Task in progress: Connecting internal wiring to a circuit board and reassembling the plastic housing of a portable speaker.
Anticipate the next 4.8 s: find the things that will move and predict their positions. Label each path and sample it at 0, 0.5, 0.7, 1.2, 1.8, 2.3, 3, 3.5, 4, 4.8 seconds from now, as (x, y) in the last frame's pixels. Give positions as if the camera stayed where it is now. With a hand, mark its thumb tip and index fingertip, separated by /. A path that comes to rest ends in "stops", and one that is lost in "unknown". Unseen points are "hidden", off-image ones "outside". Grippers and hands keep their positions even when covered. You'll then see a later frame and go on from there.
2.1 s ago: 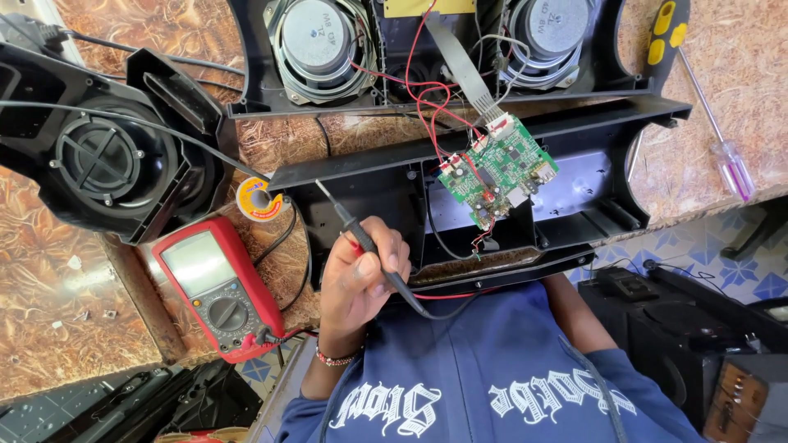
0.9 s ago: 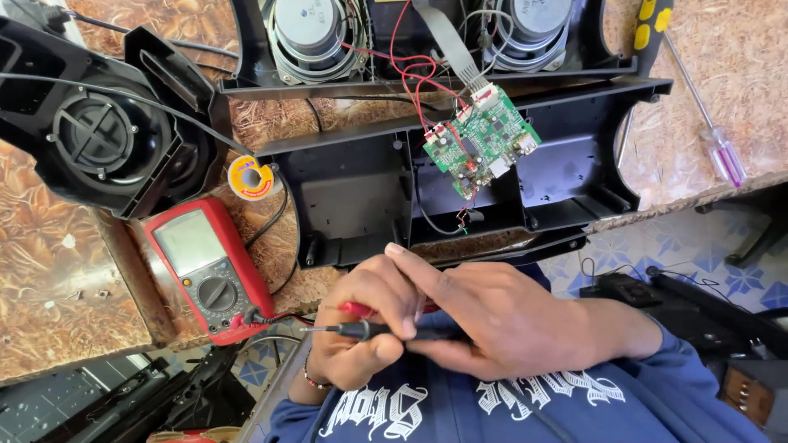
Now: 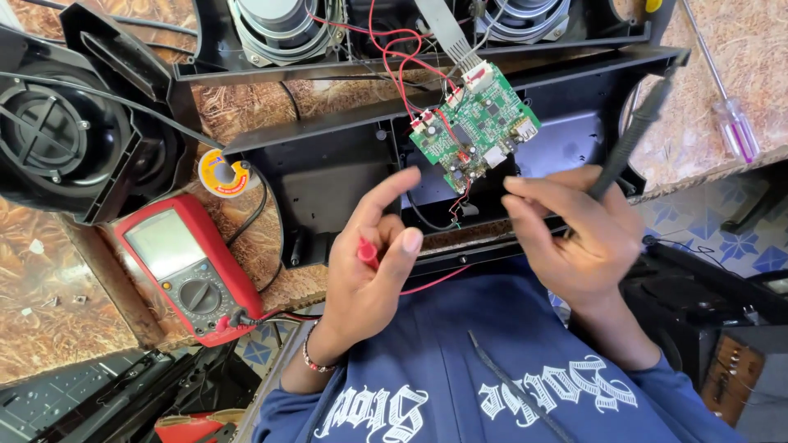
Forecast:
black multimeter probe: (634, 132) (601, 111) (623, 116) (622, 128) (626, 124) (601, 122) (619, 88) (610, 82) (609, 85) (607, 89)
red multimeter probe: (368, 255) (395, 219) (396, 220) (385, 221) (378, 218) (373, 218) (388, 217) (399, 217) (407, 220) (406, 222)
left hand: (413, 231)/(415, 179) (442, 204)/(451, 189) (444, 205)/(447, 189) (437, 205)/(452, 189) (429, 204)/(448, 192) (424, 202)/(452, 193) (441, 205)/(440, 194) (439, 205)/(433, 202) stops
right hand: (509, 191)/(515, 180) (497, 176)/(494, 180) (546, 188)/(525, 211) (489, 176)/(494, 174) (496, 188)/(503, 172) (498, 172)/(492, 171) (517, 152)/(529, 118) (527, 140)/(532, 136) stops

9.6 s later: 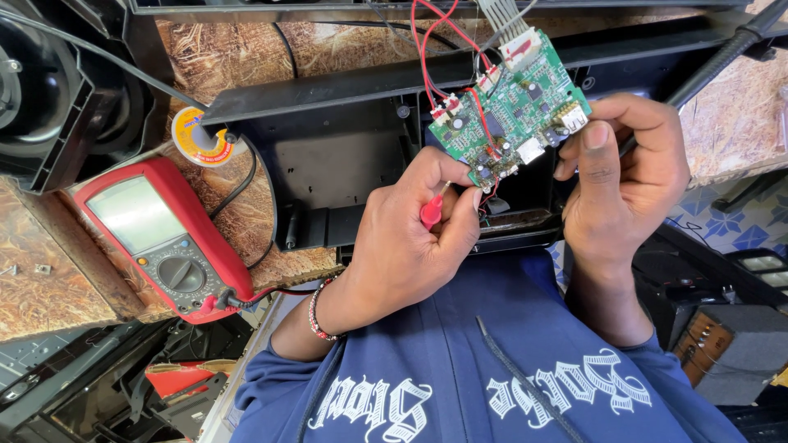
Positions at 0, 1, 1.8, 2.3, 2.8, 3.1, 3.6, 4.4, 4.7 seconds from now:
black multimeter probe: (717, 63) (719, 62) (721, 62) (756, 84) (779, 87) (787, 88) hidden hidden outside
right hand: (597, 125)/(593, 113) (598, 125)/(594, 114) (602, 127)/(598, 115) (626, 128)/(622, 109) outside/(778, 83) (740, 45)/(756, 58) (723, 48)/(772, 53) unknown

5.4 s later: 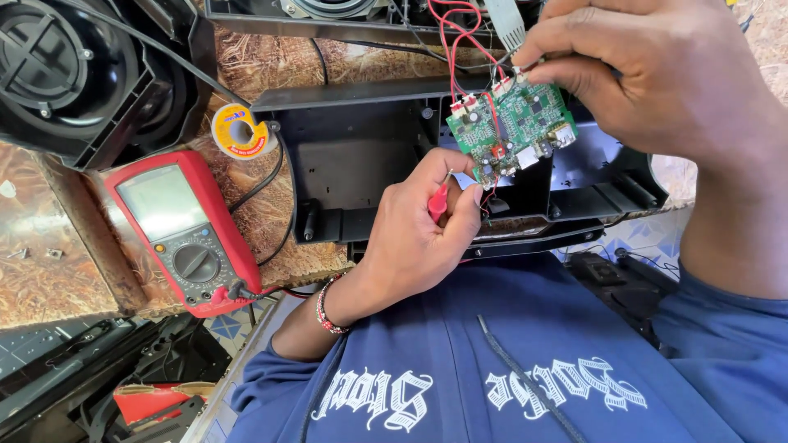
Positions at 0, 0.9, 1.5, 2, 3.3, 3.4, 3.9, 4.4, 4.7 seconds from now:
red multimeter probe: (438, 204) (439, 204) (438, 204) (434, 203) (435, 205) (435, 205) (434, 204) (424, 198) (422, 200)
green circuit board: (511, 122) (512, 118) (512, 118) (510, 112) (509, 109) (510, 110) (510, 109) (518, 107) (521, 103)
right hand: (527, 55)/(528, 63) (527, 53)/(524, 50) (526, 48)/(525, 55) (600, 114)/(599, 100) (534, 157)/(535, 163) (546, 165)/(548, 161) (580, 144)/(602, 119) (567, 131)/(586, 96) (575, 134)/(599, 90)

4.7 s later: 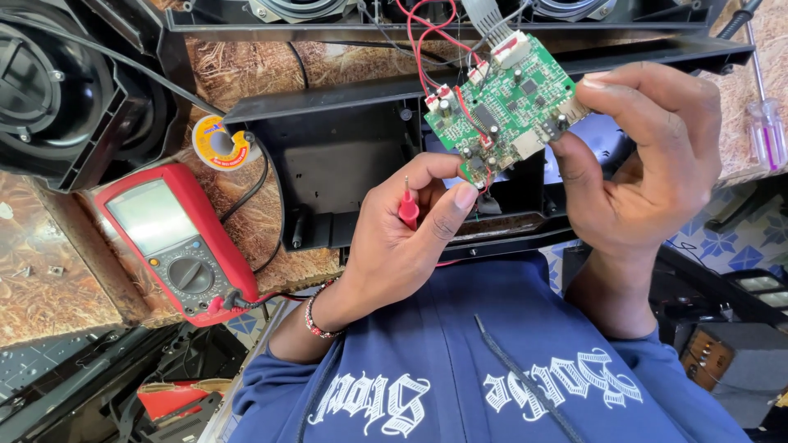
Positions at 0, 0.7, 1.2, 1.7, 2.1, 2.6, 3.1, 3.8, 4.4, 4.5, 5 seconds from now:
red multimeter probe: (408, 210) (401, 208) (401, 207) (401, 207) (404, 208) (398, 206) (397, 205) (397, 205) (394, 204) stops
green circuit board: (505, 106) (509, 104) (503, 106) (499, 113) (496, 114) stops
left hand: (465, 194)/(470, 185) (459, 188)/(473, 184) (455, 190)/(474, 185) (455, 189)/(467, 190) (462, 191)/(474, 190) (460, 190)/(490, 170) (458, 191)/(487, 175) (457, 190)/(490, 178) (456, 187)/(440, 228) (456, 187)/(443, 227) (457, 188)/(481, 163)
right hand: (562, 139)/(588, 88) (560, 135)/(600, 75) (556, 140)/(587, 90) (550, 147)/(582, 95) (520, 172)/(549, 101) (509, 178)/(543, 111) (510, 177)/(540, 112) (509, 178)/(542, 112) (500, 191)/(540, 109) (498, 188)/(539, 107) (499, 185)/(539, 114)

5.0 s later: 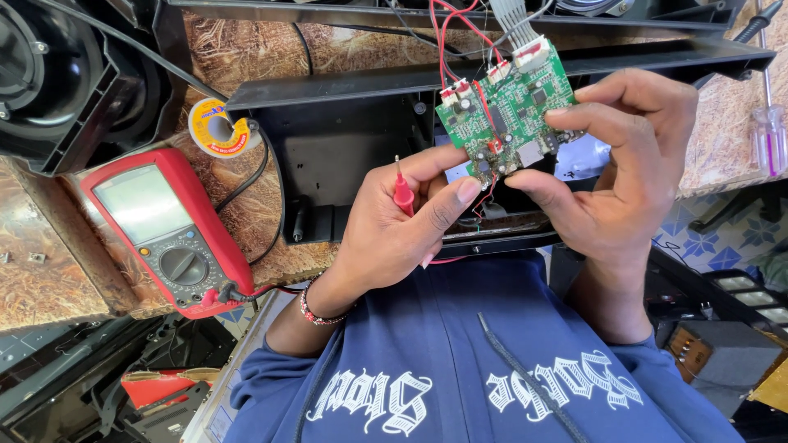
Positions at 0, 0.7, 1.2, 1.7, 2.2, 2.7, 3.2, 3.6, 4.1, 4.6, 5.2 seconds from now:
red multimeter probe: (403, 194) (403, 193) (403, 194) (402, 194) (403, 193) (403, 193) (403, 195) (343, 271) (318, 347) (307, 335) (283, 298)
green circuit board: (510, 108) (509, 108) (508, 110) (508, 112) (509, 111) (509, 110) (510, 114) (513, 109) (519, 109) (522, 103) (533, 96)
left hand: (472, 185)/(494, 159) (470, 185)/(492, 159) (470, 185)/(492, 163) (468, 186)/(491, 156) (470, 185)/(492, 154) (470, 185)/(491, 158) (467, 187)/(482, 157) (415, 246)/(415, 258) (361, 345)/(393, 327) (341, 340)/(358, 293) (248, 330)/(236, 259)
right hand: (516, 184)/(559, 111) (518, 177)/(559, 111) (516, 179)/(558, 111) (516, 180)/(559, 111) (520, 175)/(558, 108) (521, 178)/(558, 108) (522, 179)/(562, 112) (524, 172)/(565, 109) (535, 167)/(571, 110) (534, 148)/(577, 101) (550, 144)/(592, 93)

